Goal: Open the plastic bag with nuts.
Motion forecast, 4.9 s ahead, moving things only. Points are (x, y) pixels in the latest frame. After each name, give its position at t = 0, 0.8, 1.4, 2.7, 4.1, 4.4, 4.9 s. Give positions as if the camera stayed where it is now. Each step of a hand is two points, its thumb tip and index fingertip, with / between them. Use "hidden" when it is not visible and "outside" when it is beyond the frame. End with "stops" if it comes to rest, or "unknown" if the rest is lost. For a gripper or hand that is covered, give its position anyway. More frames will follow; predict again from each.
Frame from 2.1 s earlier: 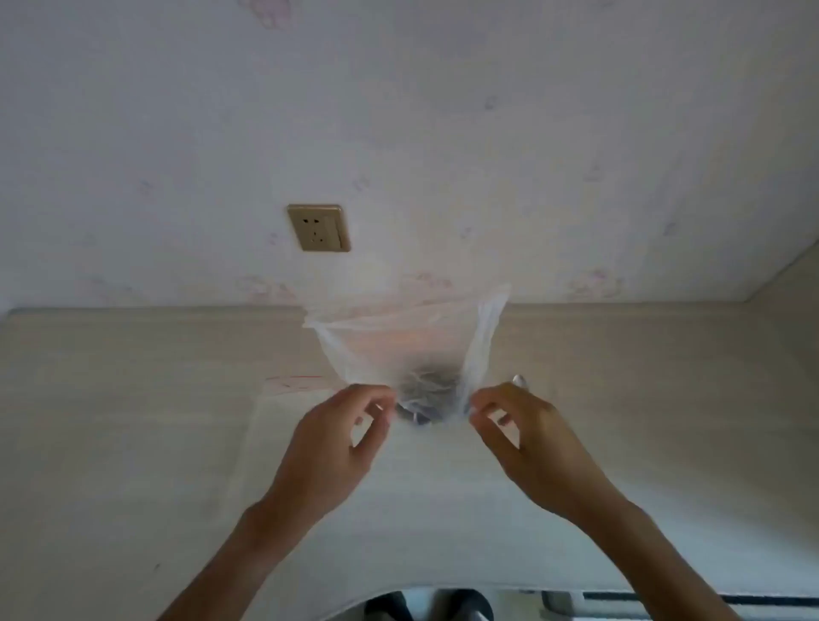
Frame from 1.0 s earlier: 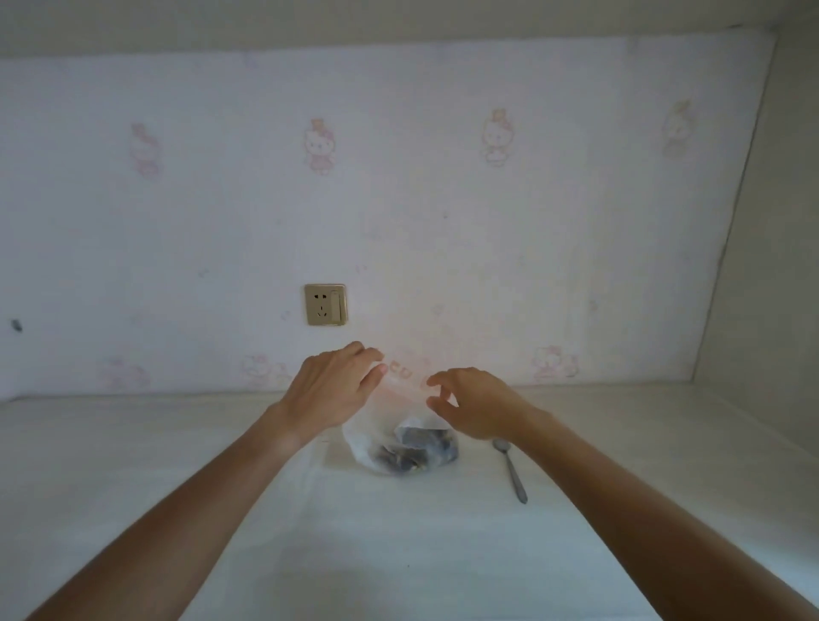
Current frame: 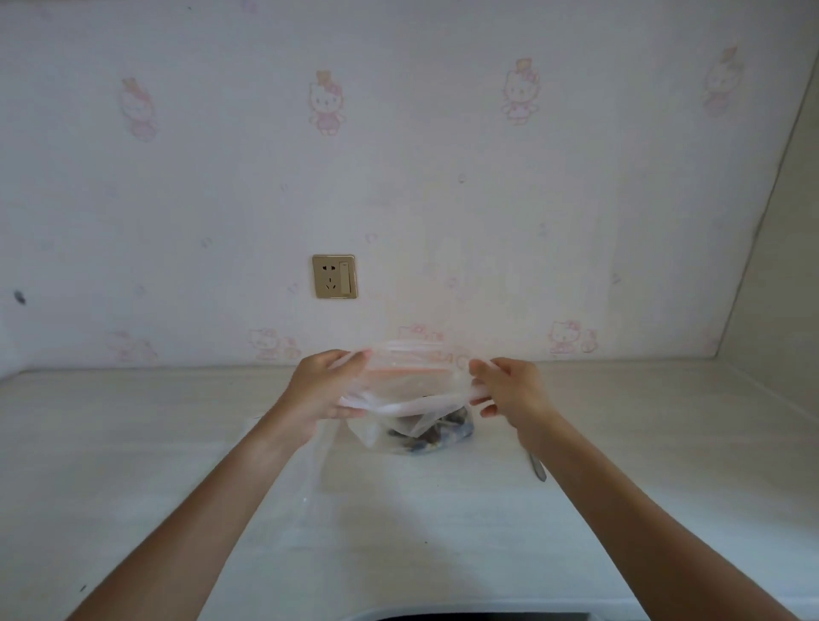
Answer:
large plastic bag of nuts: (411, 401) (418, 402) (422, 403) (423, 409) (418, 409) (421, 414) (419, 419)
left hand: (371, 350)/(370, 365) (358, 368)/(371, 366) (363, 374)/(373, 375) (376, 375)/(350, 405) (367, 391)/(369, 404) (356, 410)/(368, 406) (376, 397)/(382, 400)
right hand: (474, 365)/(470, 380) (488, 362)/(482, 368) (494, 358)/(491, 375) (470, 380)/(470, 391) (478, 406)/(474, 414) (485, 418)/(475, 412) (476, 412)/(463, 396)

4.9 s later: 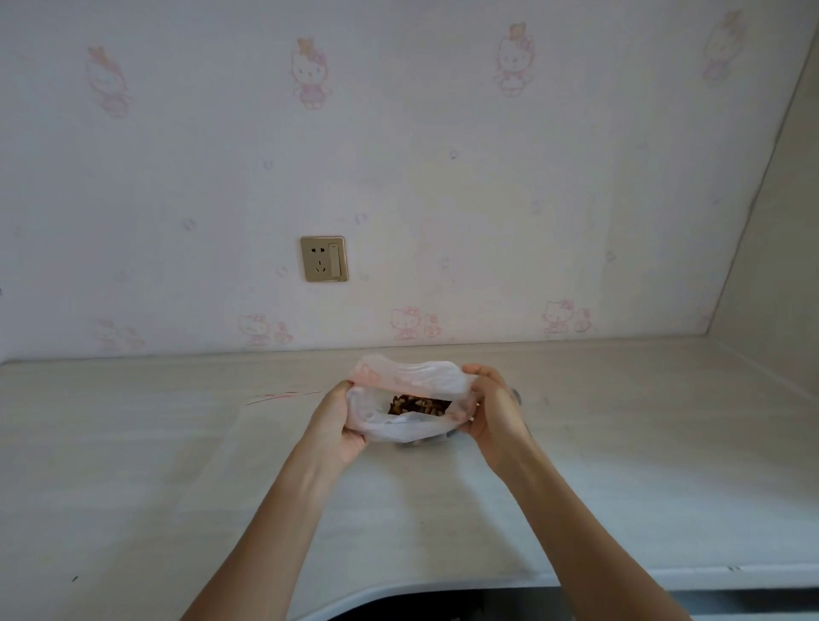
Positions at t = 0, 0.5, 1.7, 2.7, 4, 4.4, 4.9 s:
left hand: (369, 381)/(375, 383) (357, 363)/(366, 371) (372, 367)/(357, 398) (366, 403)/(372, 417) (364, 397)/(369, 399) (386, 384)/(376, 401) (376, 365)/(371, 385)
right hand: (470, 394)/(457, 377) (455, 379)/(448, 374) (448, 369)/(466, 389) (471, 406)/(470, 417) (471, 394)/(479, 409) (461, 381)/(461, 404) (468, 376)/(466, 407)

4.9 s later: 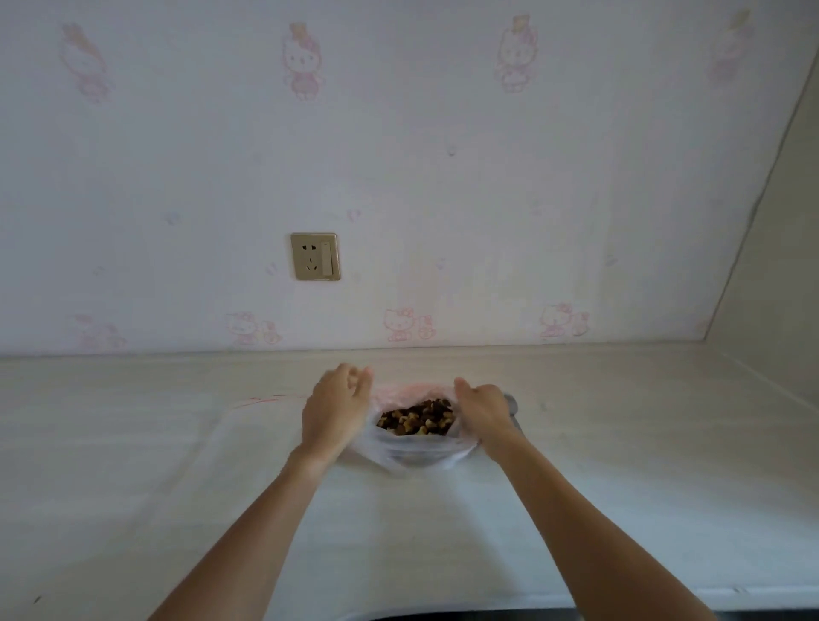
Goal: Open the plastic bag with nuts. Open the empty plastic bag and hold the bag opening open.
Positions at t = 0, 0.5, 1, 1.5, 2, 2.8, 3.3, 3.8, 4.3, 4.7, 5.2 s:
large plastic bag of nuts: (415, 426) (409, 438) (413, 402) (413, 418) stops
small clear zip bag: hidden hidden hidden (254, 462) (250, 459) (364, 426) (415, 452) (411, 451) (420, 457) (415, 452) (413, 421)
left hand: (368, 368)/(362, 389) (397, 464)/(393, 398) (405, 430)/(397, 375) (343, 405)/(340, 385) (255, 449)/(247, 451) (354, 407)/(353, 399) (394, 381)/(364, 379) (395, 387)/(365, 400) (422, 412)/(402, 405) (383, 383)/(387, 416) (367, 376)/(363, 382)
right hand: (464, 380)/(461, 413) (427, 452)/(420, 392) (429, 419)/(431, 375) (449, 414)/(447, 419) (438, 469)/(441, 472) (388, 410)/(394, 391) (428, 397)/(423, 393) (414, 401)/(410, 412) (430, 377)/(405, 391) (433, 393)/(428, 397) (476, 385)/(468, 390)

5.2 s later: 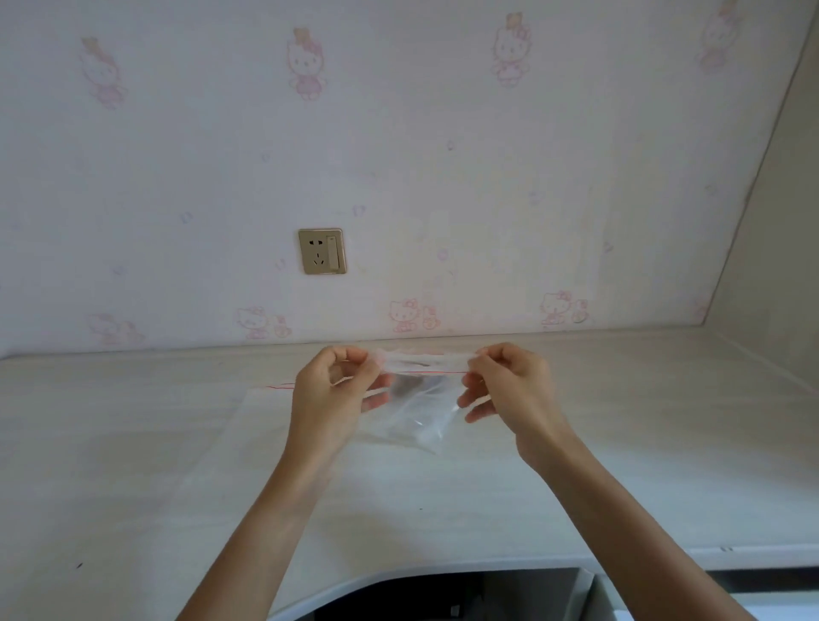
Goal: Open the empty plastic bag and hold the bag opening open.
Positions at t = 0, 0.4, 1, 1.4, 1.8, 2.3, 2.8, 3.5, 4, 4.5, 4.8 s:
small clear zip bag: (417, 397) (422, 382) (419, 397) (421, 382) (416, 380) (427, 391) (425, 398) (425, 391) (426, 398) (430, 394) (430, 408)
left hand: (374, 358)/(370, 364) (390, 374)/(398, 372) (421, 404)/(422, 384) (390, 370)/(376, 378) (398, 381)/(390, 386) (395, 388)/(404, 386) (389, 385)/(411, 376) (388, 405)/(387, 395) (400, 399)/(394, 392) (397, 383)/(409, 387) (394, 393)/(410, 391)
right hand: (477, 365)/(469, 370) (460, 364)/(453, 363) (438, 404)/(435, 391) (463, 378)/(478, 382) (455, 384)/(461, 392) (466, 375)/(474, 368) (461, 379)/(437, 374) (458, 404)/(466, 397) (464, 402)/(467, 393) (462, 385)/(460, 382) (465, 393)/(462, 394)

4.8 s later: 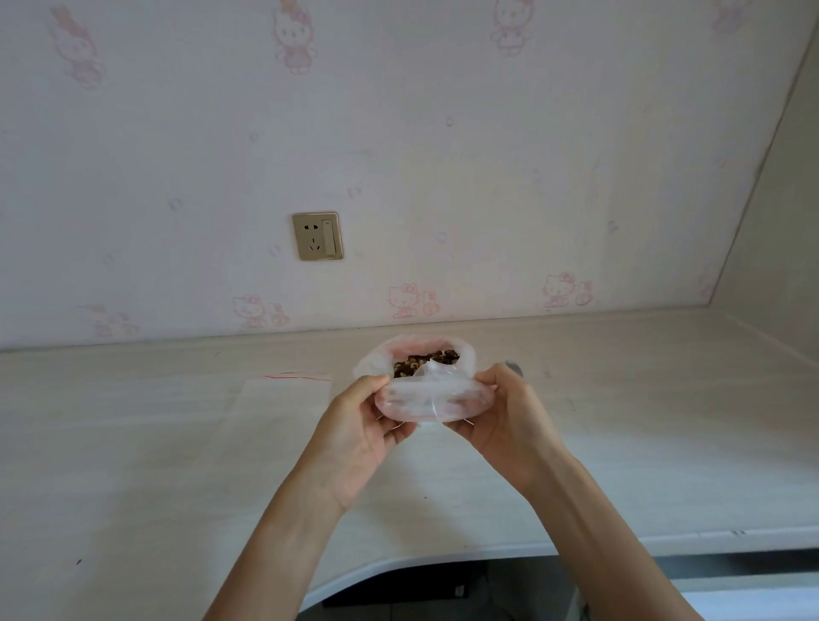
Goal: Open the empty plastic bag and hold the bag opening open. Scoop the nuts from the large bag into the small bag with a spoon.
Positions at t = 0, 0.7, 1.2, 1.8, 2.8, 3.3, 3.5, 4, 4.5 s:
small clear zip bag: (434, 396) (426, 410) (428, 420) (428, 452) stops
metal spoon: (518, 376) (518, 376) (518, 376) (518, 376) (518, 376) (525, 390) (516, 387) (504, 347) (450, 325)
left hand: (396, 381)/(413, 378) (416, 418)/(396, 397) (402, 400)/(428, 405) (428, 475)/(417, 435) (424, 431)/(414, 416) (397, 390)/(394, 386) (391, 375)/(384, 362) (385, 341)/(392, 365) (388, 358)/(377, 342)
right hand: (469, 379)/(467, 381) (472, 407)/(472, 404) (477, 408)/(434, 419) (442, 452)/(460, 440) (462, 415)/(463, 419) (529, 393)/(537, 396) (527, 397)/(534, 401) (519, 363)/(517, 368) (464, 333)/(463, 340)

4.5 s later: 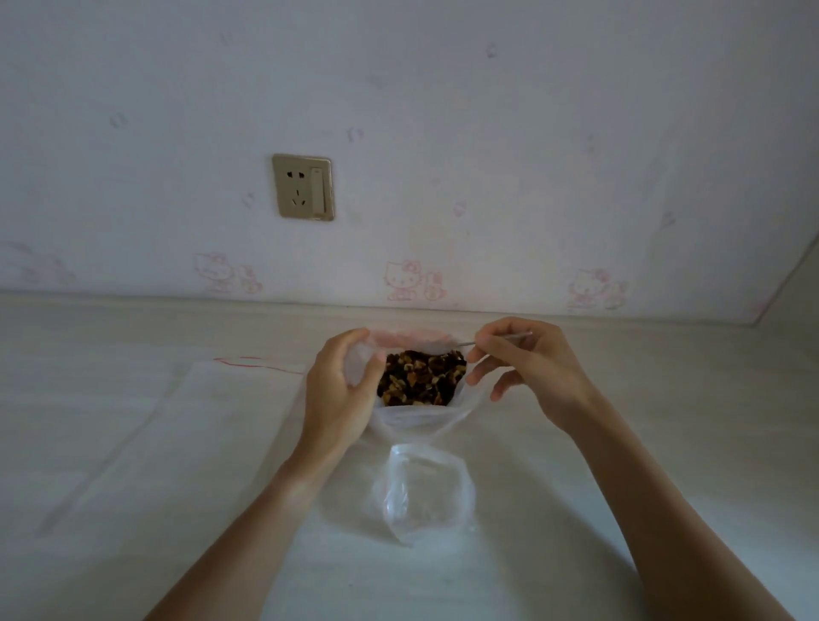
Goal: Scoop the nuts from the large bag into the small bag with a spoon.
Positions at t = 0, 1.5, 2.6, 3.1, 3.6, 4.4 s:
small clear zip bag: (426, 492) (426, 492) (420, 470) (427, 469) (430, 459) (430, 459)
metal spoon: (476, 342) (470, 376) (474, 410) (485, 437) (481, 378) (458, 383)
spoonful of nuts: hidden hidden (427, 427) (430, 478) (430, 478) hidden
left hand: (376, 354)/(365, 332) (364, 370)/(375, 331) (405, 437)/(397, 447) (410, 426)/(408, 433) (404, 408)/(397, 429) (376, 362)/(373, 372)
right hand: (478, 337)/(477, 345) (475, 362)/(457, 366) (488, 361)/(474, 383) (492, 377)/(478, 401) (500, 333)/(485, 354) (479, 346)/(457, 369)

